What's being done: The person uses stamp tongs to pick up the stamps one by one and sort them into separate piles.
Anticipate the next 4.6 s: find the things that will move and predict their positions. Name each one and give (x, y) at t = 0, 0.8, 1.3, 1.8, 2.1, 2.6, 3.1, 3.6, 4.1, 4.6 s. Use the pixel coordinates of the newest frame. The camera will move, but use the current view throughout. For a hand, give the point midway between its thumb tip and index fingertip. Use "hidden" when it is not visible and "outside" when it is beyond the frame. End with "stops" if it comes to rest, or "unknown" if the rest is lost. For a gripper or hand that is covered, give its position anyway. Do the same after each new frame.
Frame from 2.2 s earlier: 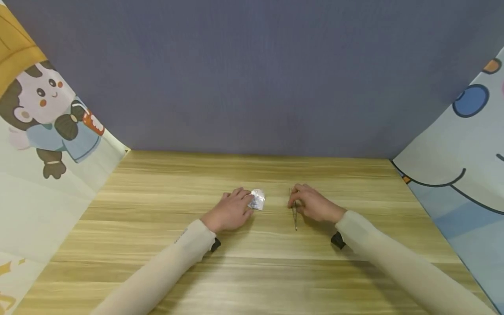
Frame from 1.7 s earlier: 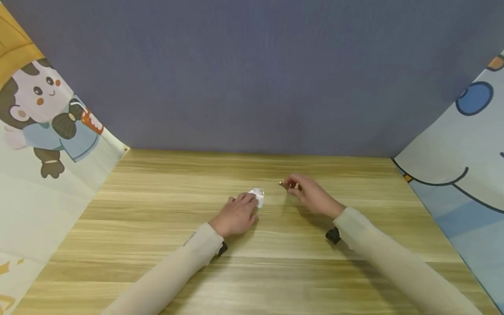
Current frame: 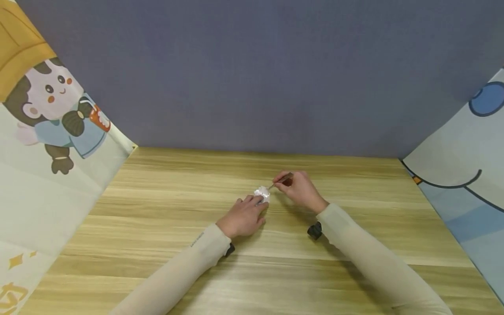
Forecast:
metal stamp tongs: (280, 181) (285, 176) (284, 162) (255, 164) (233, 176) (216, 178) (216, 177) (235, 178) (274, 184) (276, 188)
pale postage stamp: (263, 192) (268, 188) (264, 174) (238, 178) (219, 192) (206, 191) (205, 191) (203, 194) stops
right hand: (276, 184) (281, 178) (279, 165) (251, 168) (230, 179) (215, 179) (214, 180) (231, 180) (270, 188) (273, 192)

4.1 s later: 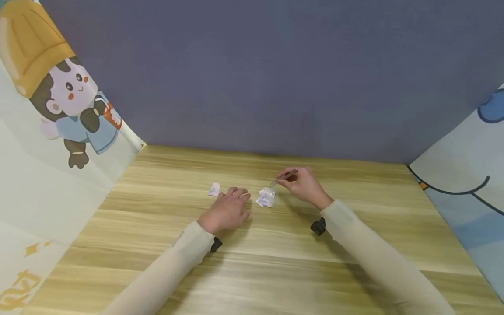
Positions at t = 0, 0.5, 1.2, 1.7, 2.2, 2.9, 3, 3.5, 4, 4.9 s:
metal stamp tongs: (283, 178) (284, 182) (285, 181) (289, 176) (279, 170) (245, 169) (240, 170) (227, 176) (229, 177) (283, 183)
pale postage stamp: hidden hidden (268, 192) (270, 186) (258, 181) (228, 181) (224, 183) (216, 189) stops
left hand: (253, 204) (268, 211) (270, 212) (270, 212) (261, 205) (225, 199) (221, 199) (220, 203) (219, 202) (260, 209)
right hand: (279, 182) (281, 186) (282, 184) (285, 177) (276, 173) (242, 170) (238, 171) (224, 178) (226, 178) (280, 187)

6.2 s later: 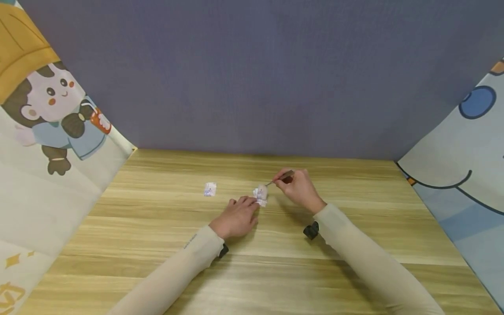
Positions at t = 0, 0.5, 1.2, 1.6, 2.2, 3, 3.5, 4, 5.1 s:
metal stamp tongs: (279, 179) (272, 170) (238, 171) (218, 185) (215, 189) (257, 188) (268, 194) stops
pale postage stamp: (262, 192) (253, 181) (221, 183) (204, 199) stops
left hand: (261, 214) (244, 205) (213, 195) (197, 207) (202, 213) (229, 214) (252, 224) (254, 227) (254, 228)
right hand: (276, 181) (269, 173) (235, 173) (215, 186) (213, 190) (254, 191) (266, 196) (265, 196) (269, 196)

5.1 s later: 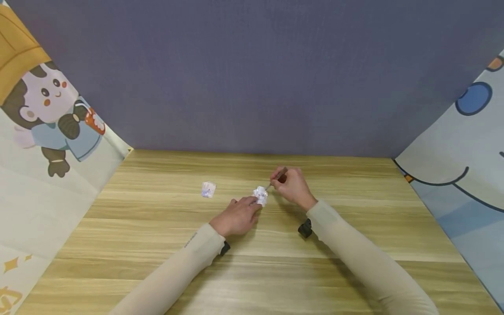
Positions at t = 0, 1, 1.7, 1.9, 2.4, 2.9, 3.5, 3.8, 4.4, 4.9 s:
metal stamp tongs: (276, 179) (276, 179) (277, 181) (277, 181) (295, 174) (313, 175) (312, 177) (314, 178) (301, 176) (281, 178)
white and gray postage stamp: hidden hidden (264, 193) (264, 193) (277, 189) (298, 193) stops
right hand: (273, 181) (273, 181) (274, 184) (275, 183) (291, 178) (310, 180) (310, 182) (312, 182) (299, 180) (277, 182)

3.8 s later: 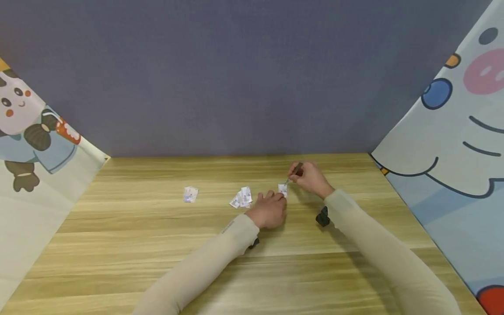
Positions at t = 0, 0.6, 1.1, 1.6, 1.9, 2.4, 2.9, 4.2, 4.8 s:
metal stamp tongs: (294, 173) (281, 172) (261, 176) (260, 175) (258, 178) (262, 174) (287, 168) (299, 174) (301, 175)
white and gray postage stamp: hidden hidden hidden hidden (247, 194) (249, 190) (271, 198) (283, 189) (282, 191)
left hand: (289, 208) (245, 206) (240, 213) (247, 210) (248, 212) (247, 212) (261, 205) (284, 207) (285, 208)
right hand: (292, 178) (279, 176) (258, 179) (256, 179) (255, 181) (259, 177) (284, 170) (297, 178) (298, 180)

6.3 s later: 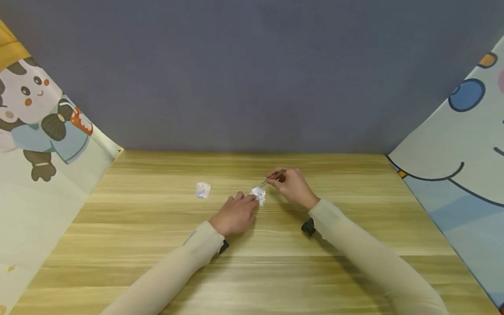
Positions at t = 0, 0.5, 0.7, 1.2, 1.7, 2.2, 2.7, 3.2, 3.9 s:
metal stamp tongs: (272, 178) (271, 178) (274, 176) (291, 170) (315, 178) (317, 182) (317, 182) (291, 182) (272, 185)
white and gray postage stamp: hidden (260, 194) (262, 192) (276, 186) (299, 194) (299, 195) (298, 198) (298, 198) hidden
left hand: (259, 210) (259, 210) (259, 210) (264, 206) (296, 211) (301, 213) (294, 210) (259, 210) (257, 216)
right hand: (269, 181) (268, 182) (271, 179) (288, 174) (310, 181) (314, 186) (312, 184) (286, 185) (268, 188)

